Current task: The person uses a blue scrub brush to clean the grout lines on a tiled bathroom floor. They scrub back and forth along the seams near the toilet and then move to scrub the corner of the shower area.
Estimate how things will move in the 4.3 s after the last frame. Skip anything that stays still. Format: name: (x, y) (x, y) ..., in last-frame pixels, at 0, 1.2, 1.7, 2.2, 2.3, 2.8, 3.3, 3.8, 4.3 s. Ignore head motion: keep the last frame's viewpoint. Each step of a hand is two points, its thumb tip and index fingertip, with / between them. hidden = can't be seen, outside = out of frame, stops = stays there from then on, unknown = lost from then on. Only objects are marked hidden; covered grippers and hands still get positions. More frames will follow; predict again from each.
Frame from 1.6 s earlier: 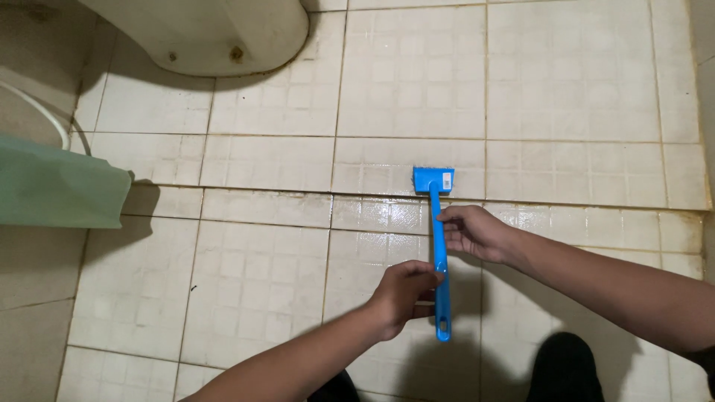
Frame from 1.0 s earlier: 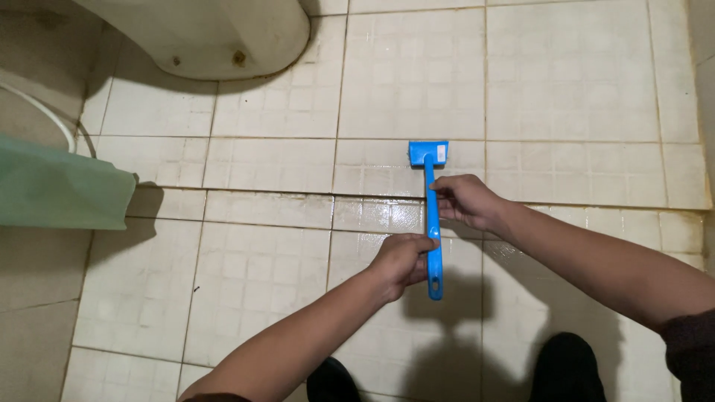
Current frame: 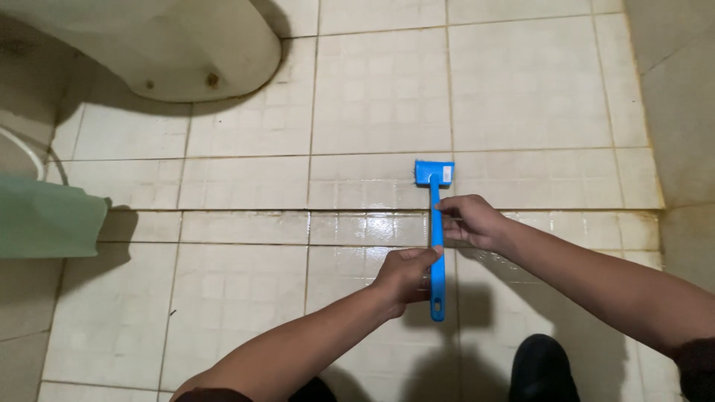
blue long-handled scrub brush: (437, 228) (367, 211) (373, 210) (433, 232) (445, 234) (462, 232) (424, 233) (371, 219) (387, 219)
left hand: (439, 249)/(440, 262) (373, 230)/(373, 243) (376, 230)/(385, 238) (435, 247)/(439, 263) (448, 250)/(453, 265) (469, 250)/(474, 262) (429, 249)/(438, 260) (373, 234)/(386, 242) (390, 231)/(403, 241)
right hand: (440, 204)/(436, 211) (365, 189)/(365, 185) (371, 189)/(369, 193) (436, 207)/(433, 212) (447, 208)/(444, 214) (465, 202)/(453, 210) (424, 203)/(414, 212) (368, 191)/(361, 201) (385, 189)/(377, 200)

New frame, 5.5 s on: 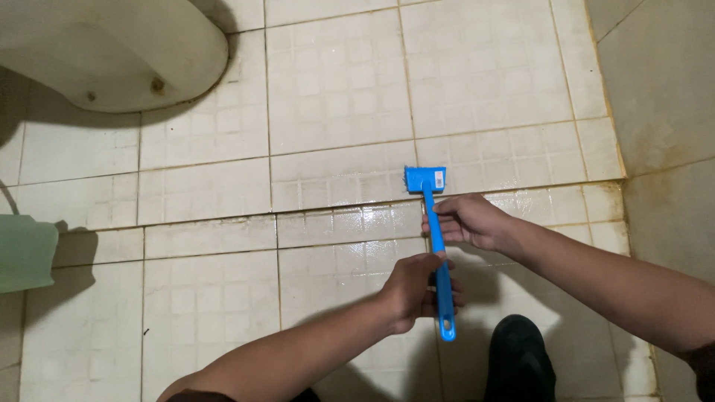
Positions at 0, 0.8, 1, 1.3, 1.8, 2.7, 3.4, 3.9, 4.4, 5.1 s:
blue long-handled scrub brush: (436, 238) (434, 223) (437, 247) (434, 244) (428, 215) (360, 224) (368, 224) (439, 228) (463, 214) (472, 251)
left hand: (438, 255)/(451, 267) (438, 242)/(446, 252) (441, 269)/(450, 280) (439, 265)/(449, 276) (432, 234)/(442, 244) (361, 241)/(377, 249) (368, 238)/(385, 247) (442, 243)/(452, 257) (468, 228)/(475, 242) (480, 268)/(484, 284)
right hand: (438, 205)/(427, 214) (435, 192)/(426, 200) (438, 216)/(428, 225) (436, 211)/(426, 220) (428, 184)/(420, 192) (357, 193)/(351, 201) (364, 193)/(358, 202) (442, 196)/(432, 205) (466, 182)/(455, 190) (474, 218)/(462, 225)

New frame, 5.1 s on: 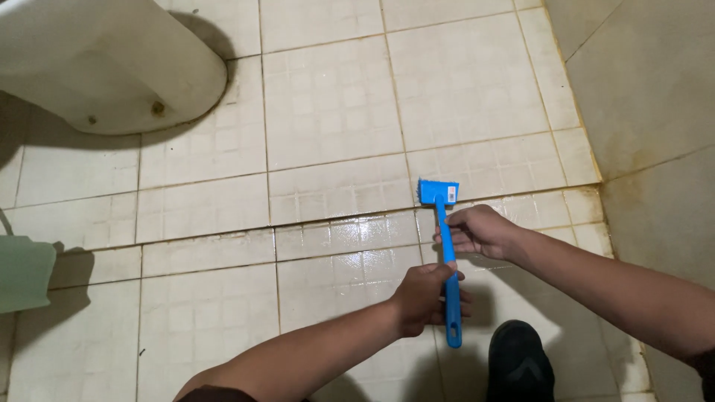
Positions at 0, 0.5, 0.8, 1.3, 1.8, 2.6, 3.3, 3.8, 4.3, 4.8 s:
blue long-handled scrub brush: (448, 249) (445, 212) (446, 207) (459, 251) (458, 217) (458, 267) (372, 249) (302, 227) (271, 212) (313, 222)
left hand: (454, 263)/(459, 279) (450, 224)/(460, 238) (450, 219)/(462, 232) (466, 265)/(475, 280) (462, 229)/(473, 242) (464, 281)/(473, 294) (374, 261)/(389, 269) (300, 236)/(320, 240) (271, 221)/(290, 222) (310, 230)/(329, 235)
right hand: (449, 220)/(440, 227) (447, 184)/(438, 192) (446, 181)/(437, 189) (458, 222)/(449, 229) (459, 189)/(449, 198) (458, 234)/(449, 241) (365, 218)/(361, 227) (294, 203)/(293, 213) (262, 191)/(261, 200) (304, 197)/(301, 207)

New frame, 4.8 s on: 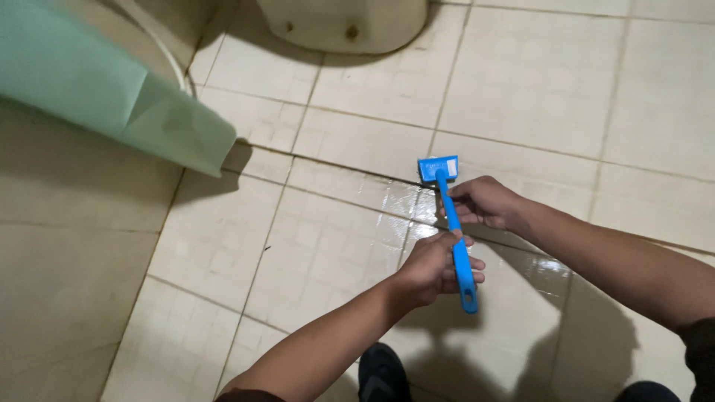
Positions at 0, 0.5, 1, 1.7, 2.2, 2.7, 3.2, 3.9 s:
blue long-handled scrub brush: (454, 221) (506, 217) (613, 78) hidden hidden hidden hidden hidden
left hand: (454, 232)/(470, 244) (506, 239)/(518, 253) (590, 164)/(594, 202) unknown
right hand: (451, 190)/(441, 199) (510, 177)/(494, 187) (620, 36)/(588, 48) unknown

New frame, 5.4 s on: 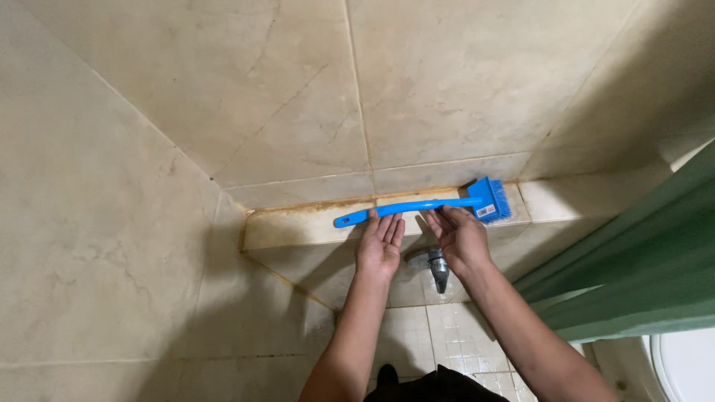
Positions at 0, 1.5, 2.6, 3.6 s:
blue long-handled scrub brush: (425, 204) (462, 238) (462, 238) hidden
left hand: (370, 213)/(383, 208) (503, 312)/(482, 260) outside outside
right hand: (450, 207)/(444, 205) (520, 310)/(547, 270) outside outside

